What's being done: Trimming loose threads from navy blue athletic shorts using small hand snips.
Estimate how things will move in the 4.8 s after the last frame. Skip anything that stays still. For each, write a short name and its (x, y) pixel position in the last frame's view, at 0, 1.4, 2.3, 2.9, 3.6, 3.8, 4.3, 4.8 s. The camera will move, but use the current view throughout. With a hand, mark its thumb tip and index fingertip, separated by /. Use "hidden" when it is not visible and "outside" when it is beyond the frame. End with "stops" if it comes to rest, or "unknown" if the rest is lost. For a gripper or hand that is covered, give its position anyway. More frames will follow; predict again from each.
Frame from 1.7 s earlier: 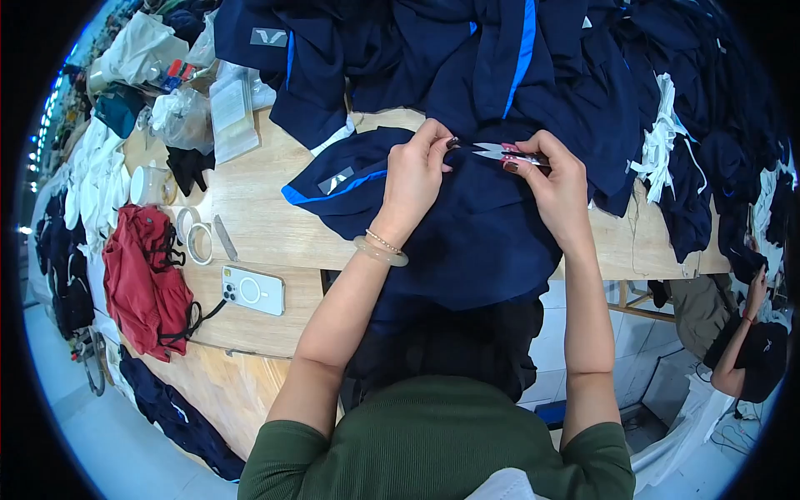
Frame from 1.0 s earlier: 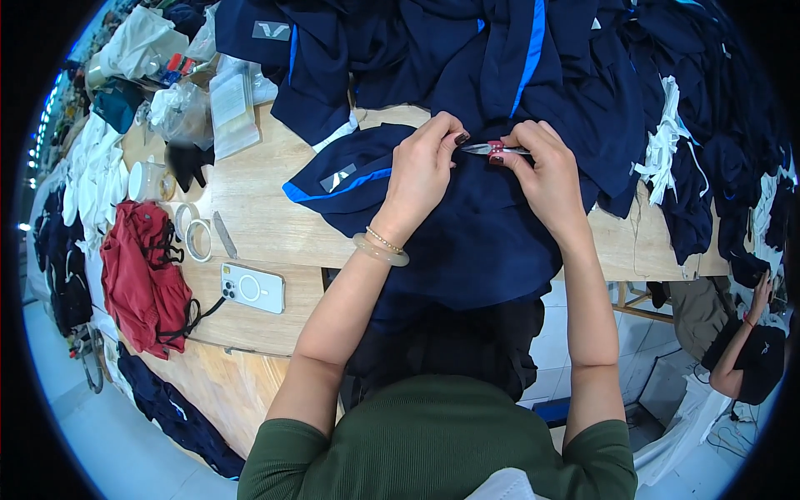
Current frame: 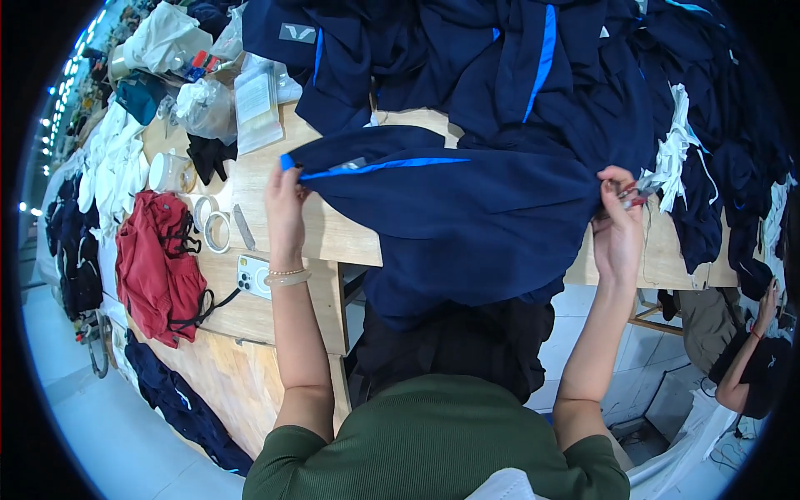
navy shorts with blue stripes: (469, 222) (481, 217) (511, 216) (508, 228) (511, 226) (513, 227) (510, 232) (512, 233)
red-handled thread snips: (631, 195) (648, 178) (658, 173) (641, 210) (650, 213) (627, 205) (547, 201) (543, 202)
left hand: (293, 164)/(301, 162) (364, 131)/(368, 121) (419, 159)/(403, 154) (394, 192)/(403, 184) (428, 175)/(438, 174) (431, 177)/(442, 179) (449, 186)/(464, 188) (453, 184)/(468, 187)
right hand: (609, 182)/(603, 177) (651, 164)/(642, 159) (633, 151)/(630, 155) (617, 208)/(609, 201) (640, 209)/(644, 191) (631, 209)/(629, 187) (538, 216)/(559, 182) (535, 219)/(555, 184)

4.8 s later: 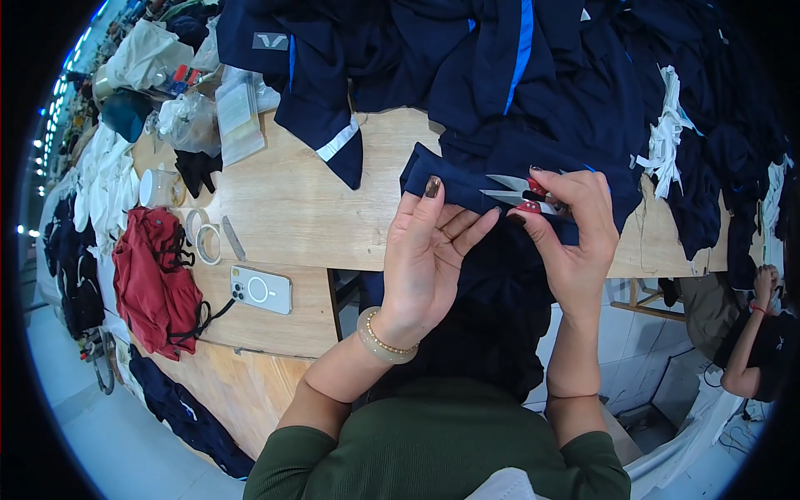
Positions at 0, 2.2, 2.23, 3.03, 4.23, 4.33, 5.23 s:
navy shorts with blue stripes: (494, 231) (495, 219) (495, 219) (501, 223) (497, 229) (498, 229) (478, 220)
red-handled thread snips: (525, 196) (554, 181) (564, 180) (576, 116) (549, 178) (543, 177) (577, 245)
left hand: (429, 184)/(445, 186) (439, 193)/(425, 163) (448, 186)/(429, 153) (471, 168)/(490, 171) (463, 157)/(488, 163) (466, 157)/(489, 162) (372, 134)/(382, 129)
right hand: (518, 214)/(537, 177) (545, 185)/(541, 172) (548, 182)/(543, 173) (557, 128)/(542, 131) (540, 197)/(554, 166) (538, 198)/(550, 165) (559, 226)/(574, 194)

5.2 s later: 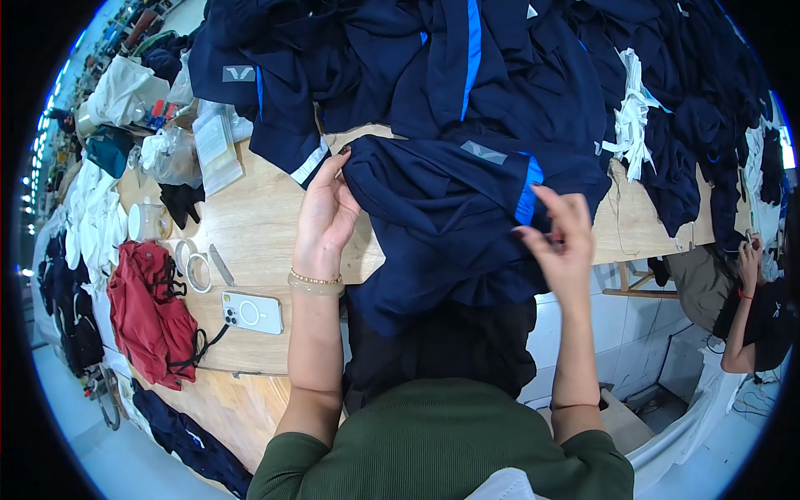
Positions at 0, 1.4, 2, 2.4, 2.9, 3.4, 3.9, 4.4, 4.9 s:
navy shorts with blue stripes: (450, 225) (472, 211) (444, 139) (447, 188) (454, 272) (440, 176) (443, 173) (441, 169) (437, 174)
red-handled thread snips: (550, 237) (627, 151) (585, 227) (551, 275) (588, 214) (618, 153) (603, 143) (599, 142) (561, 185)
left hand: (341, 153)/(350, 147) (331, 137)/(346, 137) (274, 69)/(254, 55) (348, 276)/(332, 266) (149, 299)/(146, 258) (244, 151)/(254, 141) (547, 201)/(553, 171) (514, 145)/(519, 147) (519, 139)/(518, 140)
right hand: (530, 221)/(541, 188) (606, 130)/(600, 140) outside (540, 274)/(542, 264) (739, 260)/(737, 234) (589, 139)/(587, 143) (574, 132)/(572, 140) (599, 143)/(593, 149) (556, 189)/(569, 179)

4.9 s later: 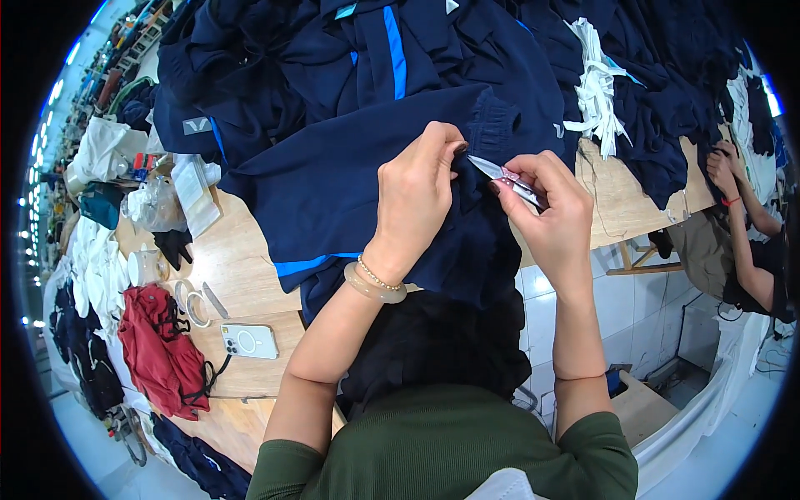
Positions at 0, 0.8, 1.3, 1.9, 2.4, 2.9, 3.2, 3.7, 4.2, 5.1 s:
navy shorts with blue stripes: (375, 194) (382, 192) (397, 196) (397, 203) stops
red-handled thread snips: (508, 180) (550, 178) (570, 172) (564, 164) (566, 166) (506, 170) (500, 169) (457, 175) (503, 166) (454, 172)
left hand: (453, 142)/(453, 143) (464, 188)/(474, 187) (419, 206)/(415, 193) (399, 178)/(401, 180) (432, 199)/(426, 177) (420, 190)/(419, 179) (421, 181)/(422, 176) (412, 166)/(412, 169) (422, 187)/(425, 173) (414, 170)/(417, 170)
right hand: (503, 185)/(515, 172) (527, 169)/(527, 172) (542, 158)/(546, 167) (546, 155)/(544, 166) (560, 163)/(559, 156) (495, 178)/(502, 161) (490, 180)/(500, 162) (461, 184)/(469, 170) (499, 178)/(508, 158) (457, 181)/(464, 169)

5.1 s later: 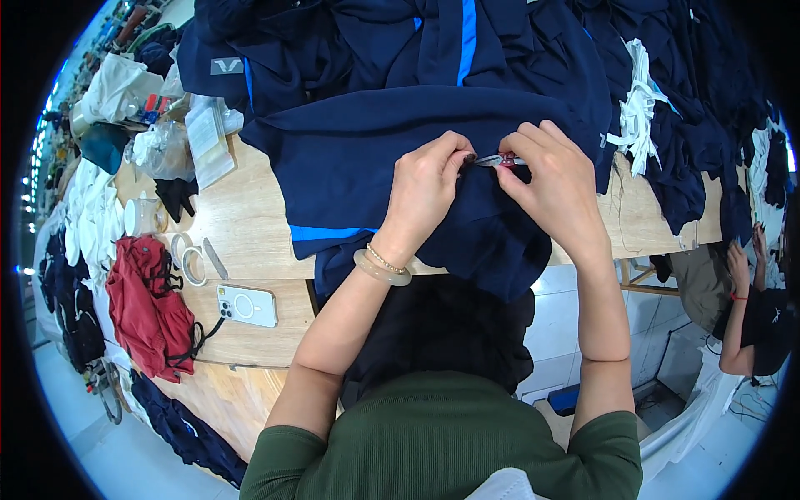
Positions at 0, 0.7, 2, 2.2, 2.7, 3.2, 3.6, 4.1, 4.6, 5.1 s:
navy shorts with blue stripes: (428, 184) (426, 183) (426, 183) (426, 183) (426, 183) (426, 183) (428, 182) (429, 182) (407, 183) (403, 186)
red-handled thread snips: (504, 160) (533, 165) (537, 161) (530, 157) (536, 157) (541, 158) (533, 162) (516, 159) (558, 190) (573, 181)
left hand: (461, 150)/(463, 150) (421, 148)/(427, 149) (472, 164)/(477, 160) (465, 154)/(469, 153) (471, 156)/(473, 154) (477, 172)/(481, 163) (475, 160)/(475, 158) (461, 142)/(463, 145) (252, 190)/(255, 183) (264, 179)/(271, 177)
right hand: (506, 169)/(515, 159) (530, 173)/(538, 157) (537, 170)/(545, 159) (533, 168)/(541, 156) (537, 167)/(543, 153) (541, 166)/(548, 157) (534, 171)/(542, 160) (519, 166)/(526, 156) (545, 190)/(548, 178) (554, 174)/(549, 170)

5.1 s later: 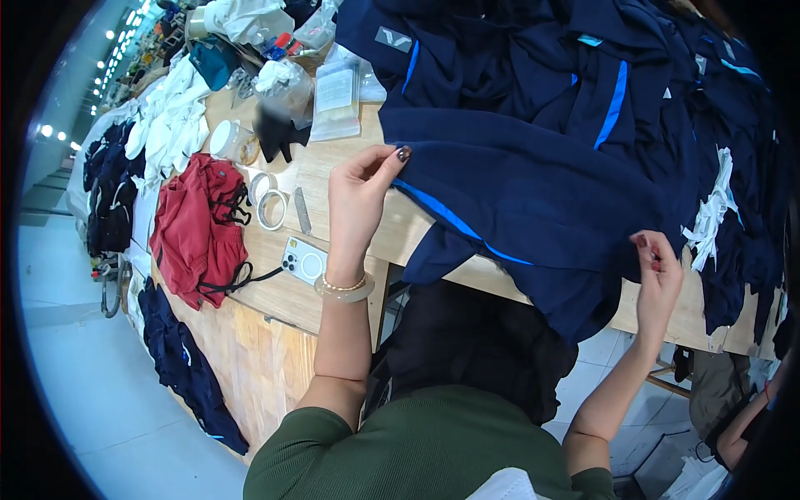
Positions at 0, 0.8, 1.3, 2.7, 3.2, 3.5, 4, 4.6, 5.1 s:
navy shorts with blue stripes: (525, 212) (559, 223) (572, 234) (555, 229) (566, 230) stops
red-handled thread snips: (651, 255) (581, 246) (729, 252) (688, 265) (687, 267) (616, 248) (599, 237) (625, 239) (627, 236)
left hand: (403, 156)/(407, 158) (553, 185)/(547, 211) (478, 218)/(469, 202) (497, 195)/(503, 198) (517, 190)/(535, 186) (533, 200)/(546, 195) (542, 205)/(549, 199) (541, 206)/(550, 203) (549, 211)/(556, 207)
right hand: (639, 244)/(636, 240) (557, 234)/(566, 214) (711, 214)/(706, 223) (662, 260)/(664, 264) (678, 266)/(677, 260) (613, 254)/(610, 252) (591, 242)/(594, 246) (605, 246)/(634, 233) (622, 240)/(634, 228)

